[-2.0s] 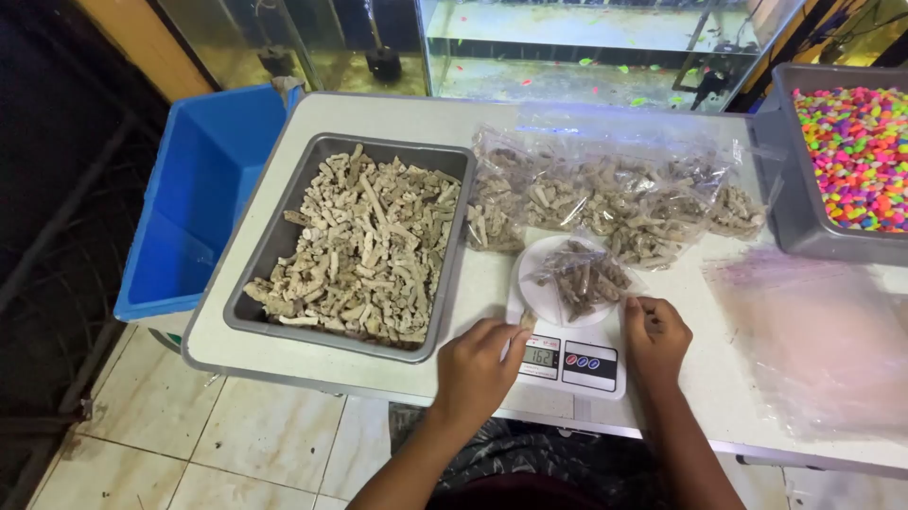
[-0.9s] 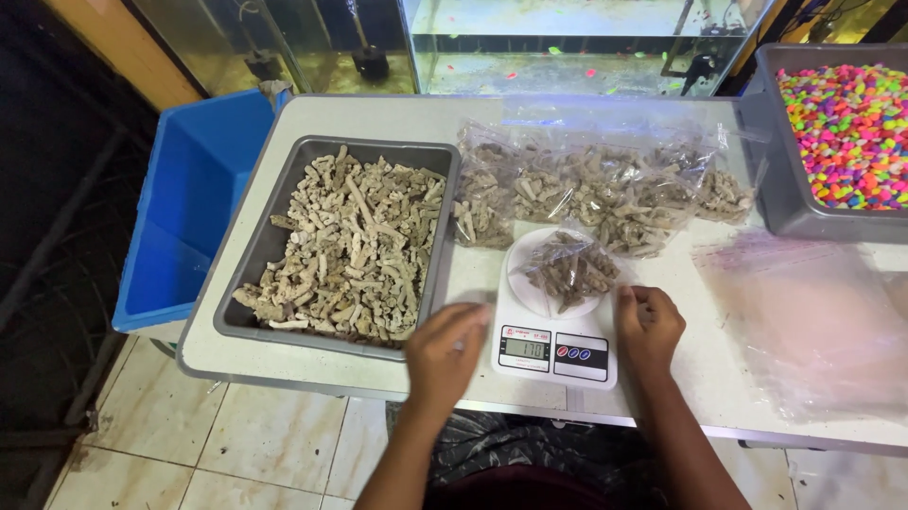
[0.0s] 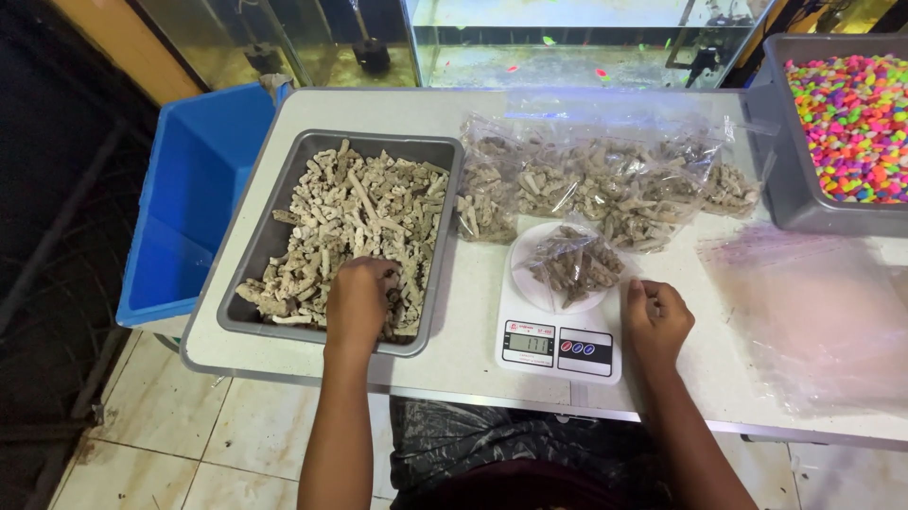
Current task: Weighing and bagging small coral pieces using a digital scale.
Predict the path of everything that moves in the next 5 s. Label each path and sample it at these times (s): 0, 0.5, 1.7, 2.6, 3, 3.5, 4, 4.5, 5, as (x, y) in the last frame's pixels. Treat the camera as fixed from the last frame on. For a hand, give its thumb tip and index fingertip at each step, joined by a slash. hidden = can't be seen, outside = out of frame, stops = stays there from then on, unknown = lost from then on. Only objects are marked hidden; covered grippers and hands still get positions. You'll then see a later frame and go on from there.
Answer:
small beige coral piece: hidden (415, 264) (548, 266) hidden hidden hidden hidden hidden hidden
left hand: (384, 279)/(394, 266) (409, 274)/(401, 257) (548, 268)/(547, 255) (570, 285)/(532, 253) (507, 286)/(495, 264) (487, 298)/(478, 282) (485, 325)/(489, 318) (384, 298)/(383, 276) (363, 288)/(377, 275)

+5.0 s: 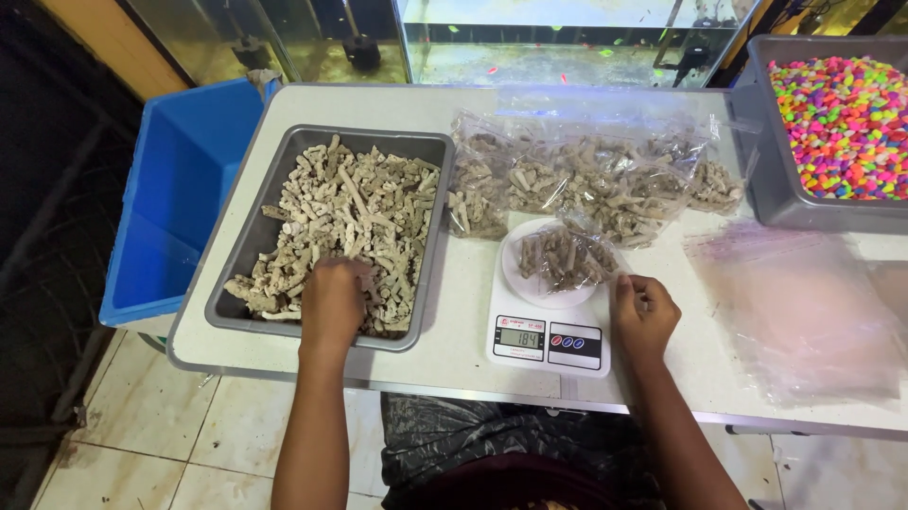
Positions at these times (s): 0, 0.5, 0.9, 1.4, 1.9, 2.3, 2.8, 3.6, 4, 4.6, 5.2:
small beige coral pieces: hidden (360, 273) (357, 261) (508, 292) (526, 253) (520, 264) (515, 266) (520, 297) (451, 308) (359, 293) (371, 290)
left hand: (354, 284)/(369, 271) (361, 274)/(361, 263) (355, 266)/(347, 250) (513, 297)/(509, 284) (524, 252)/(516, 241) (524, 262)/(516, 252) (521, 269)/(509, 254) (518, 304)/(510, 294) (441, 317)/(436, 306) (360, 299)/(352, 291) (371, 295)/(364, 286)

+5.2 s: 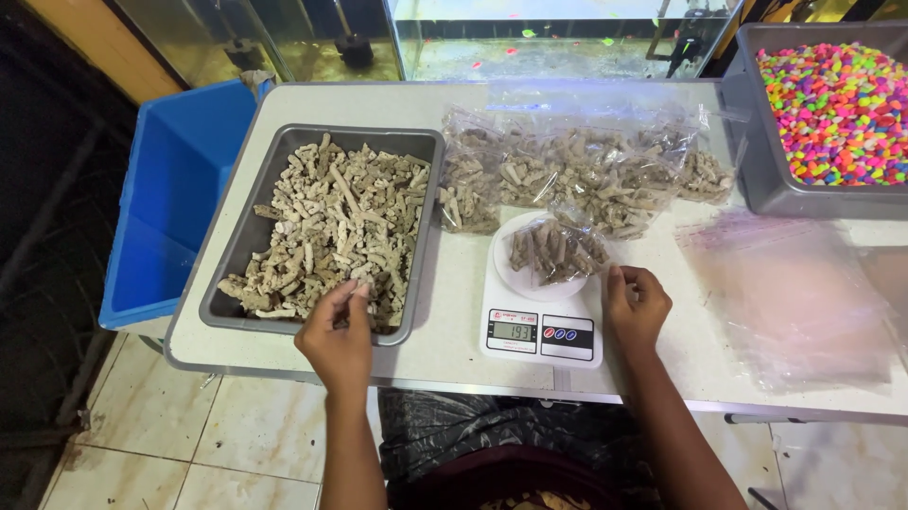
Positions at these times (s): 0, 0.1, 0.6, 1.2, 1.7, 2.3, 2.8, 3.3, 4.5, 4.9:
small beige coral pieces: (362, 286) (387, 291) (528, 246) hidden hidden hidden hidden hidden hidden hidden
thin beige coral piece: hidden hidden hidden hidden hidden hidden hidden hidden (485, 280) (504, 260)
left hand: (362, 291)/(355, 282) (390, 293)/(382, 286) (535, 267)/(526, 235) (489, 278)/(488, 254) (481, 304)/(483, 286) (389, 301)/(389, 279) (383, 293)/(383, 274) (388, 288)/(388, 276) (473, 282)/(471, 272) (509, 264)/(504, 257)

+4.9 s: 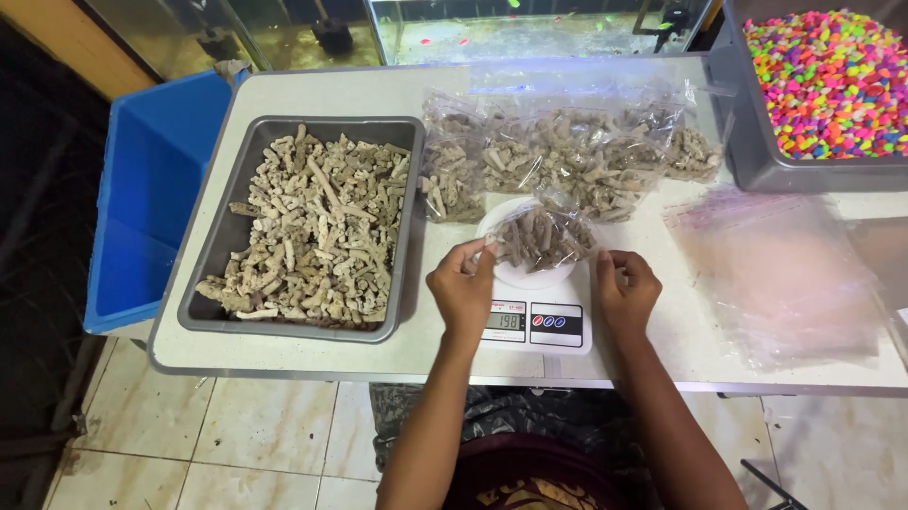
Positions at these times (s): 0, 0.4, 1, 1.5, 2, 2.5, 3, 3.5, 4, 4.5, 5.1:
clear plastic bag of coral pieces: (543, 237) (543, 237) (543, 237) (543, 237) (547, 232) (548, 231) (542, 234) (550, 226) (555, 222) (547, 220) (538, 231)
left hand: (495, 253)/(489, 246) (513, 256)/(522, 248) (474, 262)/(473, 250) (502, 239)/(489, 216) (499, 226)/(503, 226) (510, 226)/(517, 226) (515, 210)/(514, 217) (519, 196)/(517, 196) (554, 263)/(554, 203) (552, 277)/(537, 185) (542, 270)/(513, 181)
right hand: (603, 255)/(600, 263) (604, 254)/(602, 263) (604, 255)/(602, 262) (512, 289)/(539, 280) (506, 265)/(533, 265) (531, 266)/(535, 270) (573, 252)/(574, 259) (600, 202)/(602, 209) (595, 190)/(602, 201) (540, 265)/(583, 174) (543, 267)/(571, 203)

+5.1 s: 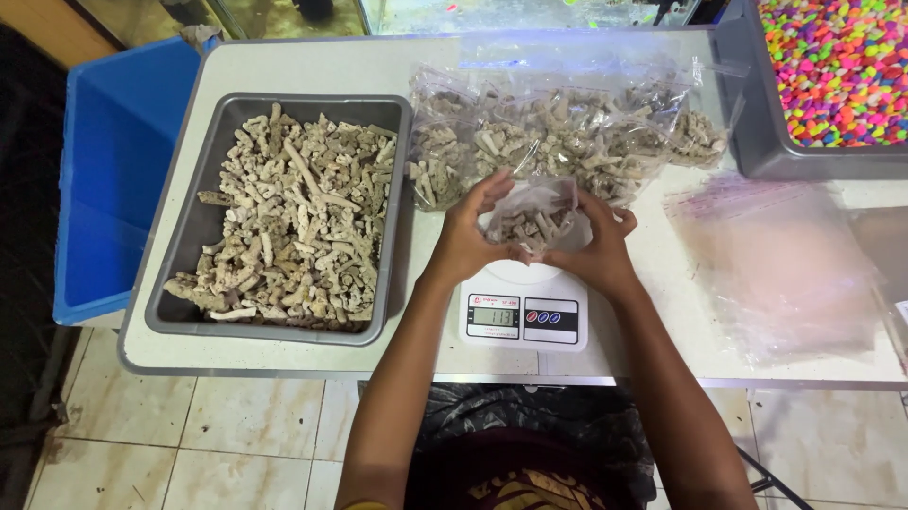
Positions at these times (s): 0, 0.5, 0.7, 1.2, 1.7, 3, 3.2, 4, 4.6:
clear plastic bag of coral pieces: (532, 221) (529, 249) (531, 249) (530, 252) (530, 254) (583, 247) (608, 256) (689, 162) (690, 158)
left hand: (536, 266)/(506, 170) (521, 295)/(512, 201) (518, 287)/(516, 207) (516, 310)/(515, 216) (512, 310)/(507, 221) (554, 215)/(562, 217) (593, 227)/(589, 225) (472, 297)/(470, 283) (450, 300)/(451, 291)
right hand: (536, 260)/(567, 191) (533, 288)/(564, 201) (532, 285)/(562, 208) (531, 291)/(562, 217) (529, 299)/(566, 222) (558, 300)/(579, 210) (567, 284)/(597, 238) (668, 171)/(690, 148) (675, 181)/(753, 158)

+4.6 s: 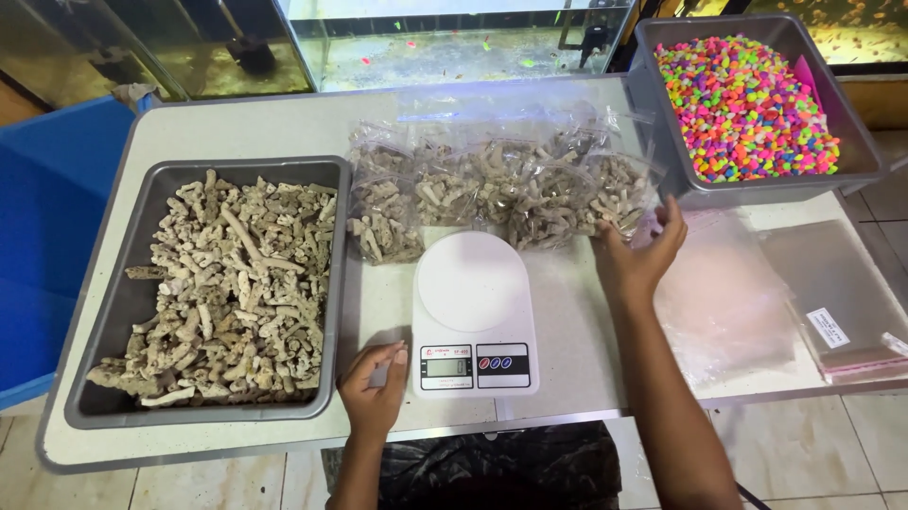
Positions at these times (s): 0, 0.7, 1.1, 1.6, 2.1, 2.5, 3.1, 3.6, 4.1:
clear plastic bag of coral pieces: (619, 201) (619, 201) (619, 201) (619, 201) (619, 201) (619, 201) (619, 201) (609, 255) (613, 216)
empty clear plastic bag: hidden hidden hidden (688, 287) (663, 306) (563, 325) (420, 339) (406, 347) (412, 348)
left hand: (402, 355)/(402, 346) (401, 354)/(399, 345) (401, 351)/(400, 344) (402, 352)/(403, 347) (406, 350)/(408, 349) (411, 359)/(411, 349) (393, 367)/(397, 368) (380, 369)/(377, 358) (381, 371)/(378, 361)
right hand: (605, 221)/(668, 196) (583, 250)/(610, 223) (646, 284)/(688, 257) (705, 300)/(686, 302) (635, 295)/(639, 300) (563, 373)/(554, 370) (518, 372)/(523, 357) (607, 296)/(615, 293) (633, 222)/(638, 214)

